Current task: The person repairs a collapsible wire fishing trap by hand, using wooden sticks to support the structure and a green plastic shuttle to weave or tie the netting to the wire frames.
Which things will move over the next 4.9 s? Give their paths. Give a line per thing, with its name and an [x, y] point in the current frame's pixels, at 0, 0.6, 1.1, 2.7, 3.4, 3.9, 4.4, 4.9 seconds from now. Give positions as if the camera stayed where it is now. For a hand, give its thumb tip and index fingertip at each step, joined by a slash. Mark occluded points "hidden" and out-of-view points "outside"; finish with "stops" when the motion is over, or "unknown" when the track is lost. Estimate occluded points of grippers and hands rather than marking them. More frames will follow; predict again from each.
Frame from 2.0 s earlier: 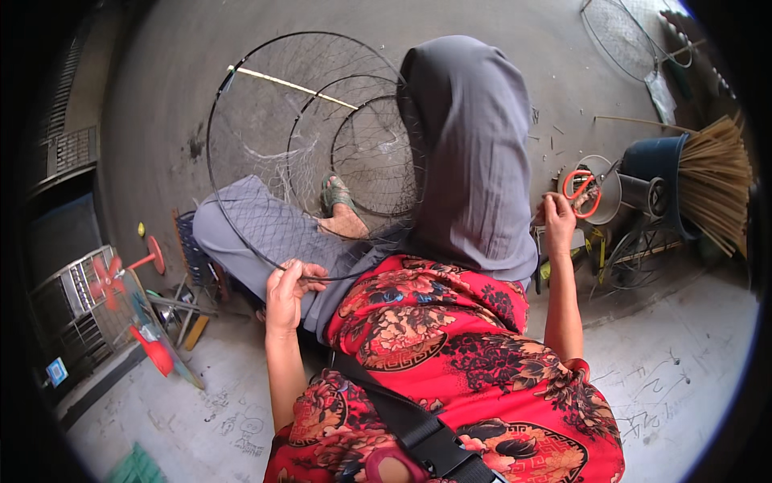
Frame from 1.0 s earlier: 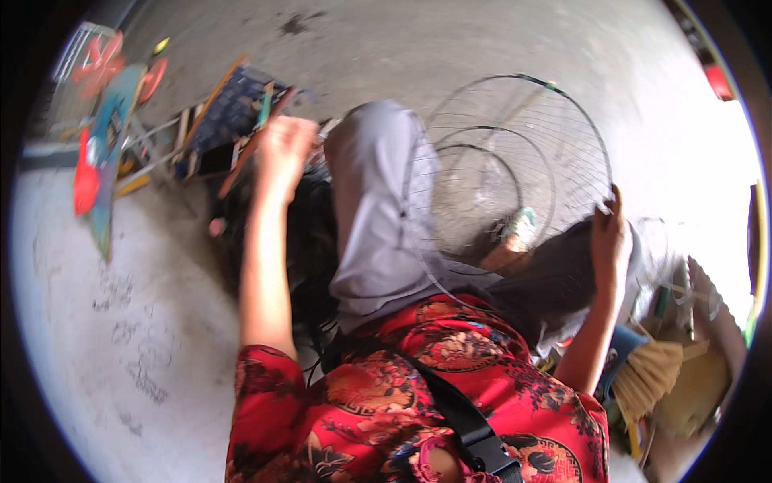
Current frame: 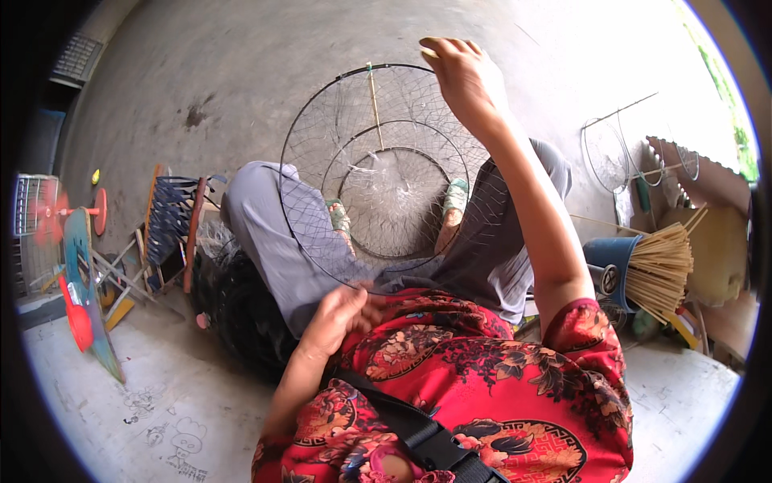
wire hoop fishing trap with netting: [388, 179] [392, 118] [362, 105] [423, 113] [398, 106] [398, 104] [401, 104] [408, 102]
netting shuttle with green twine: [432, 54] [472, 47] [459, 160] [479, 203] hidden hidden hidden hidden
thin bamboo stick: [606, 223] [606, 223] [606, 223] [606, 223] [606, 223] [613, 235] [602, 257] [677, 247]
left hand: [352, 282]/[361, 285] [308, 175]/[319, 180] [273, 152]/[288, 152] [379, 177]/[382, 174] [351, 184]/[357, 176] [359, 188]/[366, 181] [367, 188]/[371, 181] [373, 185]/[375, 179]
right hand: [413, 65]/[412, 58] [458, 45]/[459, 43] [435, 149]/[437, 139] [506, 163]/[500, 143] [662, 246]/[664, 257] [611, 241]/[625, 233] [599, 255]/[604, 249] [660, 254]/[653, 254]

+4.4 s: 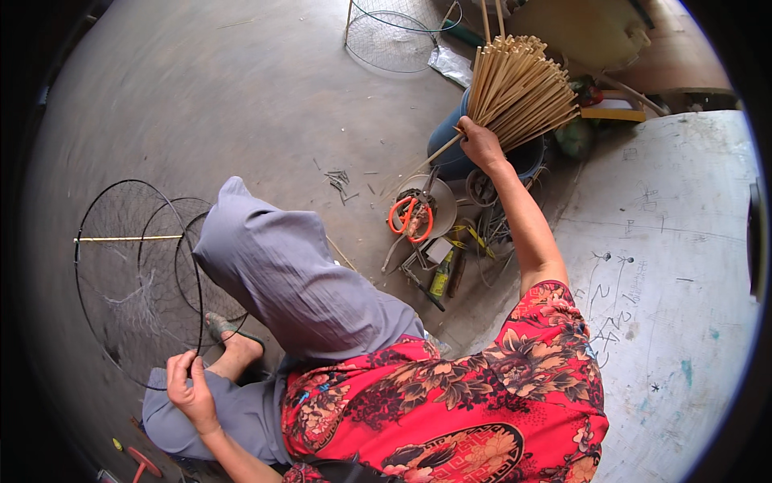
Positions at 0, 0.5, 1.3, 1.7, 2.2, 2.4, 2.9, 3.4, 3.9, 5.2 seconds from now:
wire hoop fishing trap with netting: [145, 284] [143, 283] [128, 274] [140, 286] [139, 267] [142, 268] [139, 272] [143, 285] [138, 289] [176, 220]
netting shuttle with green twine: hidden hidden hidden [68, 269] [111, 381] [103, 370] [127, 326] [140, 307] hidden [248, 298]
thin bamboo stick: [449, 145] [519, 73] [478, 9] [81, 381] [102, 454] [109, 462] [170, 321] [150, 324] [157, 288] [212, 284]
left hand: [190, 358]/[186, 353] [189, 355]/[185, 352] [180, 348]/[176, 350] [183, 334]/[181, 323] [169, 295]/[168, 286] [169, 292]/[168, 283] [174, 297]/[176, 292] [175, 299]/[172, 294] [177, 311]/[171, 309] [214, 279]/[212, 276]
right hand: [452, 135]/[451, 126] [511, 88]/[504, 91] outside unknown

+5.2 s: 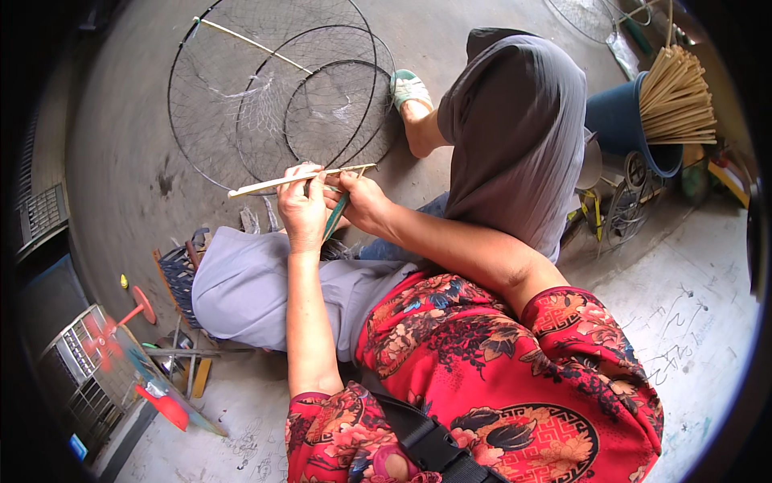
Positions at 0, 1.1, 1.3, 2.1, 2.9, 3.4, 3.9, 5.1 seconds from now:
wire hoop fishing trap with netting: [280, 94] [300, 84] [302, 86] [303, 87] [301, 81] [294, 88] stops
netting shuttle with green twine: [339, 208] [353, 197] [355, 200] [358, 212] [359, 174] [359, 184] [353, 177] [365, 159]
thin bamboo stick: [302, 179] [327, 175] [334, 176] [332, 176] [324, 171] [311, 171] [305, 171] [303, 168]
left hand: [307, 175]/[306, 172] [333, 168]/[332, 163] [340, 167]/[338, 164] [337, 168]/[335, 165] [331, 164]/[329, 161] [324, 165]/[321, 163] stops
right hand: [331, 171]/[317, 173] [339, 165]/[331, 166] [339, 168]/[331, 167] [350, 173]/[349, 171] [343, 164]/[342, 159] [360, 166]/[357, 170] [343, 169]/[343, 164] [351, 166]/[357, 164]

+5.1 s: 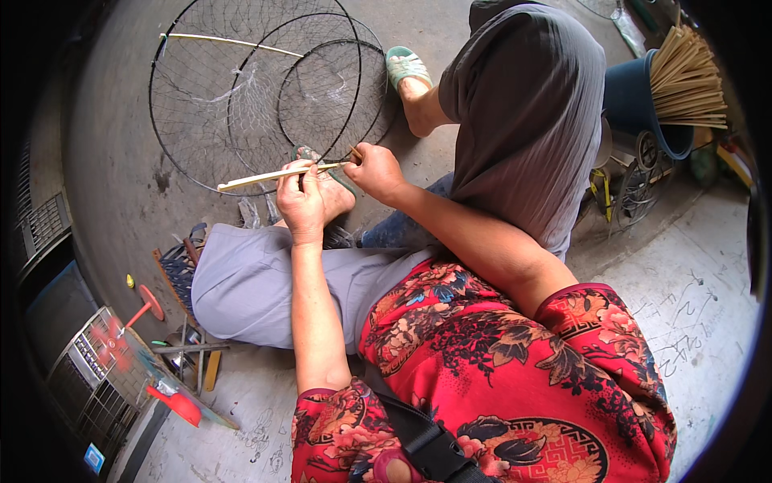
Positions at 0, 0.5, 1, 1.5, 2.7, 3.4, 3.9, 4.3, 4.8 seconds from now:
wire hoop fishing trap with netting: [263, 87] [266, 82] [216, 90] [143, 159] [167, 110] [193, 82] [187, 102] [175, 106] [187, 93]
netting shuttle with green twine: [353, 157] [337, 180] [322, 188] [295, 202] [279, 236] [715, 185] [439, 211] [322, 198] [218, 187]
thin bamboo stick: [285, 174] [287, 176] [288, 205] [250, 231] [247, 203] [299, 206] [282, 208] [262, 209] [259, 197]
left hand: [301, 166]/[299, 165] [313, 162]/[310, 156] [270, 186]/[269, 179] [216, 245]/[205, 237] [229, 205]/[225, 194] [251, 198]/[250, 187] [234, 198]/[235, 191] [230, 205]/[229, 190] [244, 203]/[233, 180]
right hand: [338, 165]/[345, 162] [319, 161]/[323, 168] [261, 215]/[250, 202] [248, 218]/[245, 207] [231, 188]/[238, 215] unknown

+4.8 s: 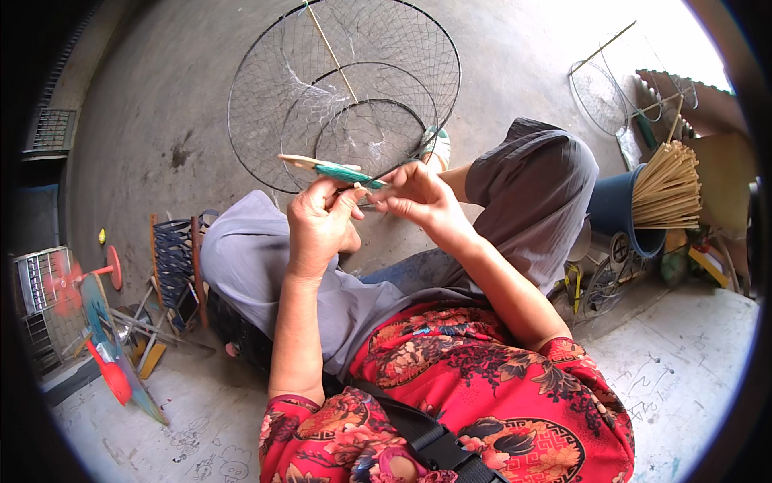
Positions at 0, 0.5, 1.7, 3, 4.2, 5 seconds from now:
wire hoop fishing trap with netting: [345, 97] [340, 104] [339, 108] [335, 115] [333, 94] [322, 112]
netting shuttle with green twine: [334, 170] [292, 311] [365, 208] [518, 313] [281, 216] [591, 422]
thin bamboo stick: [361, 191] [369, 203] [358, 199] [366, 214] hidden [349, 207]
left hand: [349, 190]/[344, 172] [345, 190]/[341, 176] [342, 193]/[345, 184] [326, 178]/[325, 173] [337, 179]/[336, 163] [299, 164]/[296, 165]
right hand: [379, 199]/[382, 180] [298, 339]/[290, 333] [357, 219]/[365, 208] [533, 325]/[533, 320] [307, 209]/[311, 190] [576, 441]/[564, 430]

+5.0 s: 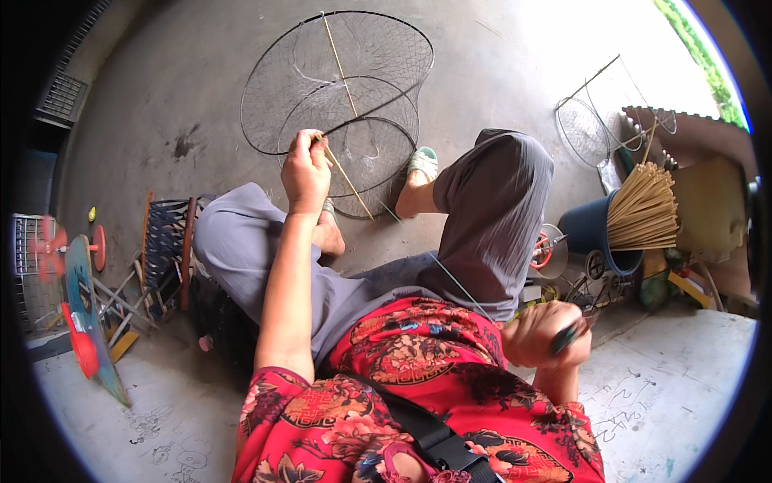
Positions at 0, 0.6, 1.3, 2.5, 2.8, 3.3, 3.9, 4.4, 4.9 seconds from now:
wire hoop fishing trap with netting: [338, 99] [337, 90] [337, 92] [334, 93] [332, 88] [331, 88] [330, 101] [334, 100] [322, 103]
netting shuttle with green twine: [567, 336] [358, 174] [351, 186] [366, 184] [323, 141] [260, 239] [402, 146] [358, 194] [426, 314]
left hand: [312, 136]/[310, 137] [324, 154]/[321, 140] [331, 154]/[331, 143] [321, 151]/[320, 147] [323, 152]/[320, 143] [324, 152]/[321, 141] [323, 156]/[322, 152] [327, 156]/[325, 152] [302, 129]/[298, 128]
right hand: [555, 349]/[541, 356] [360, 191]/[373, 187] [322, 218]/[326, 222] [367, 202]/[381, 196] [343, 168]/[350, 159] [301, 207]/[298, 196] [365, 164]/[372, 156] [332, 210]/[336, 196] [407, 310]/[406, 314]

